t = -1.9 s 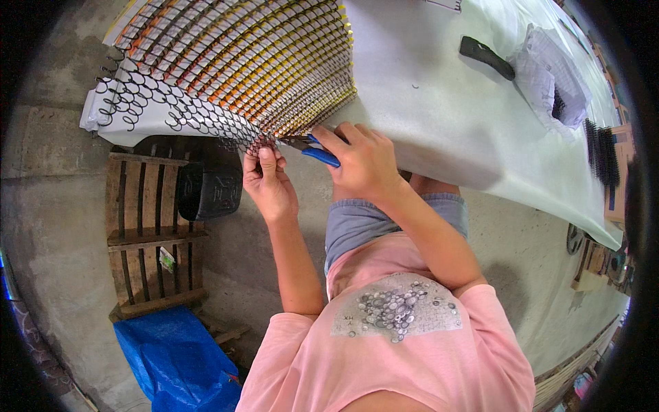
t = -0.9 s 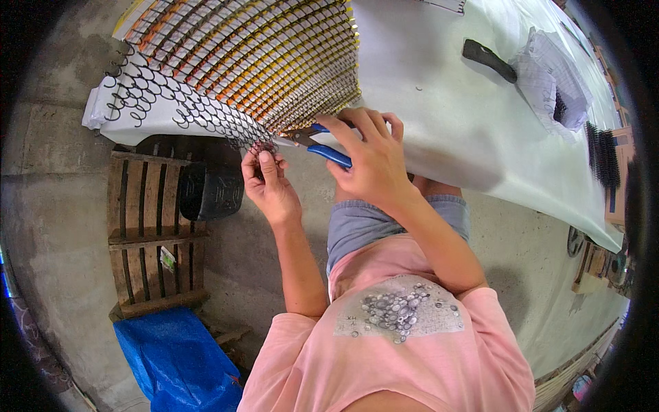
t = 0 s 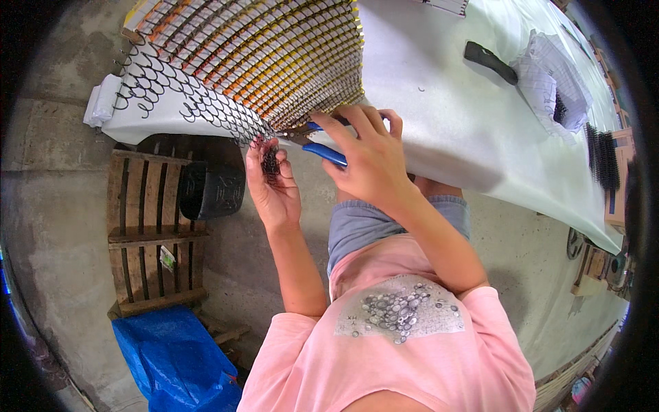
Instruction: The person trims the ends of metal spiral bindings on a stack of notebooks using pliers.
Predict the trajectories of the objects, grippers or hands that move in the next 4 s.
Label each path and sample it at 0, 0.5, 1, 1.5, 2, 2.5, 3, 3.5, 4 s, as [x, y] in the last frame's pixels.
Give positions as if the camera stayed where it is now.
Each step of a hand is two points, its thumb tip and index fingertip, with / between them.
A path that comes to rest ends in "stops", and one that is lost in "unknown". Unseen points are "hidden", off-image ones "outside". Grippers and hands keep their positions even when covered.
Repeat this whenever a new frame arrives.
blue-handled cutting pliers: [316, 141] [312, 144] [315, 137] [309, 142] [310, 135] [313, 136] [305, 133] [333, 139] [538, 231]
bunch of black spiral wire offcuts: [270, 162] [263, 160] [269, 159] [259, 155] [257, 160] [260, 155] [254, 163] [264, 176] [547, 94]
left hand: [246, 155]/[259, 143] [260, 151]/[261, 144] [246, 157]/[258, 139] [252, 146]/[256, 141] [256, 145]/[256, 137] [252, 143]/[255, 136] [250, 149]/[245, 133] [251, 167]/[254, 150] [547, 76]/[548, 79]
right hand: [329, 158]/[319, 117] [327, 160]/[317, 127] [327, 155]/[320, 115] [325, 157]/[317, 125] [322, 152]/[315, 113] [325, 155]/[319, 122] [319, 150]/[311, 111] [344, 154]/[337, 115] [524, 227]/[543, 212]

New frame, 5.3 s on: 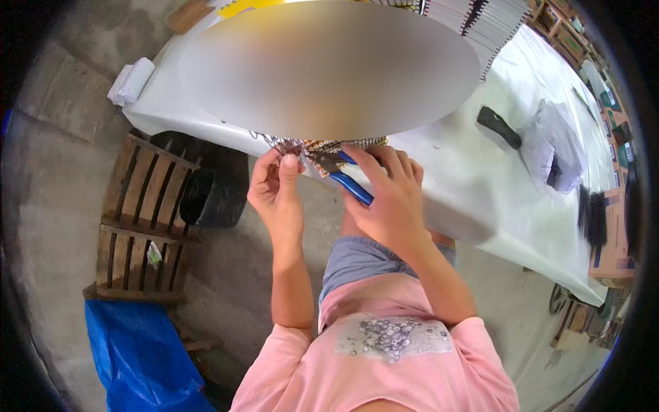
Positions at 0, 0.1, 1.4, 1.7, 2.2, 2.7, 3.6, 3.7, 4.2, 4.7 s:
blue-handled cutting pliers: [342, 171] [340, 170] [347, 168] [338, 163] [335, 164] [340, 158] [338, 155] [334, 153] [331, 157] [334, 148]
bunch of black spiral wire offcuts: hidden hidden [279, 159] [279, 160] [268, 182] [270, 183] [267, 167] [267, 167] [257, 175] [267, 168]
left hand: [287, 156]/[287, 147] [287, 156]/[286, 147] [290, 158]/[278, 143] [290, 158]/[281, 143] [278, 174]/[265, 161] [245, 168]/[264, 150] [276, 147]/[276, 138] [277, 146]/[277, 137] [263, 153]/[265, 145] [244, 144]/[263, 128]
right hand: [351, 191]/[351, 149] [349, 191]/[349, 149] [355, 187]/[353, 146] [352, 184]/[351, 137] [347, 181]/[349, 148] [351, 183]/[351, 133] [352, 176]/[354, 131] [347, 177]/[349, 131] [341, 179]/[343, 139] [346, 174]/[349, 124]

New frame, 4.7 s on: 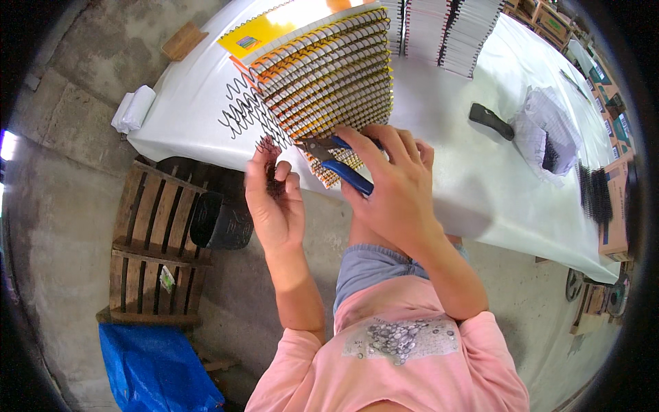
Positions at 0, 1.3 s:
left hand: [251, 161]/[267, 145] [270, 157]/[270, 146]

